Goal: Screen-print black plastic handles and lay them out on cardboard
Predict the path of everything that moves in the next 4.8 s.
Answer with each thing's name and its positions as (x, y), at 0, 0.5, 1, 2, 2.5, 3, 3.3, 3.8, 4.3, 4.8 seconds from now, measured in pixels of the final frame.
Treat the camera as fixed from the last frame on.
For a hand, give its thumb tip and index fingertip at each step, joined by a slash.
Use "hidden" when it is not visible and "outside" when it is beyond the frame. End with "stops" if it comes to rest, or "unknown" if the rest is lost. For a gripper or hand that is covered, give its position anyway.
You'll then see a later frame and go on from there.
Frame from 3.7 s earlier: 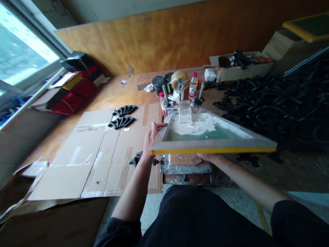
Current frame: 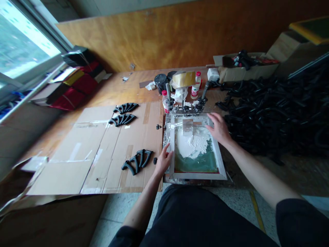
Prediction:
screen-printing frame with yellow edge: (195, 146) (194, 147) (195, 147) (224, 109) (224, 109) (224, 109) (222, 111) (196, 147) stops
ink-covered squeegee: (188, 127) (194, 151) (190, 140) (189, 100) (189, 100) (189, 100) (189, 100) (189, 100) (192, 145) (187, 128)
black plastic handle: hidden hidden hidden (155, 157) (143, 162) (126, 170) stops
black plastic handle: hidden hidden hidden hidden (218, 130) (191, 146) (190, 145) hidden hidden hidden
left hand: (173, 152)/(170, 145) (172, 151)/(170, 146) (172, 151)/(170, 146) (160, 155)/(165, 160) unknown
right hand: (208, 126)/(206, 118) (197, 151)/(192, 154) (189, 144)/(184, 140) (194, 148)/(194, 151) (223, 135)/(220, 134) (196, 147)/(196, 144) (194, 147)/(197, 146) (198, 125)/(199, 116) (194, 150)/(192, 152) (188, 132)/(184, 123)

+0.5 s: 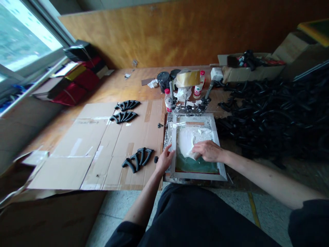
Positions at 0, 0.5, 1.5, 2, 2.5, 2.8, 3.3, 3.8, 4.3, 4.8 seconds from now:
screen-printing frame with yellow edge: (196, 147) (196, 147) (229, 110) (229, 110) (229, 110) (227, 112) (197, 147) (196, 147) (198, 148) (234, 109)
ink-covered squeegee: (195, 151) (192, 140) (192, 100) (192, 100) (192, 100) (192, 100) (192, 100) (194, 146) (190, 128) (193, 97)
black plastic handle: hidden hidden (155, 155) (143, 160) (126, 167) stops
black plastic handle: hidden hidden hidden (220, 130) (193, 146) (191, 145) hidden hidden hidden (190, 145)
left hand: (173, 151)/(171, 145) (173, 150)/(171, 145) (161, 154)/(165, 159) unknown
right hand: (198, 151)/(194, 154) (191, 144)/(186, 140) (195, 148)/(196, 151) (225, 136)/(222, 135) (198, 147)/(198, 144) (196, 147)/(199, 146) (201, 126)/(202, 116) (196, 150)/(193, 152) (190, 131)/(186, 123) (201, 140)/(203, 140)

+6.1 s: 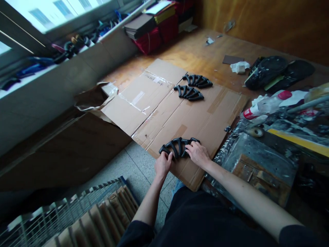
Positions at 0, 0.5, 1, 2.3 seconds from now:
black plastic handle: (188, 144) (188, 131) (211, 132) (211, 132)
black plastic handle: (184, 145) (189, 145) (194, 144) (190, 144)
black plastic handle: (195, 143) (192, 153) (191, 153) (197, 144)
left hand: (171, 153)/(168, 158) (177, 154)/(173, 152) (177, 154)/(175, 151) (186, 156)/(182, 147)
right hand: (186, 150)/(186, 149) (190, 137)/(189, 137) (192, 149)/(191, 147) (193, 150)/(194, 152)

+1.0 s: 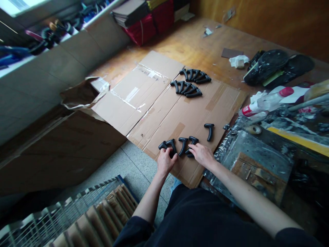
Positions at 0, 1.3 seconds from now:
black plastic handle: (190, 153) (197, 143)
left hand: (176, 154)/(173, 151) (185, 156)/(181, 147)

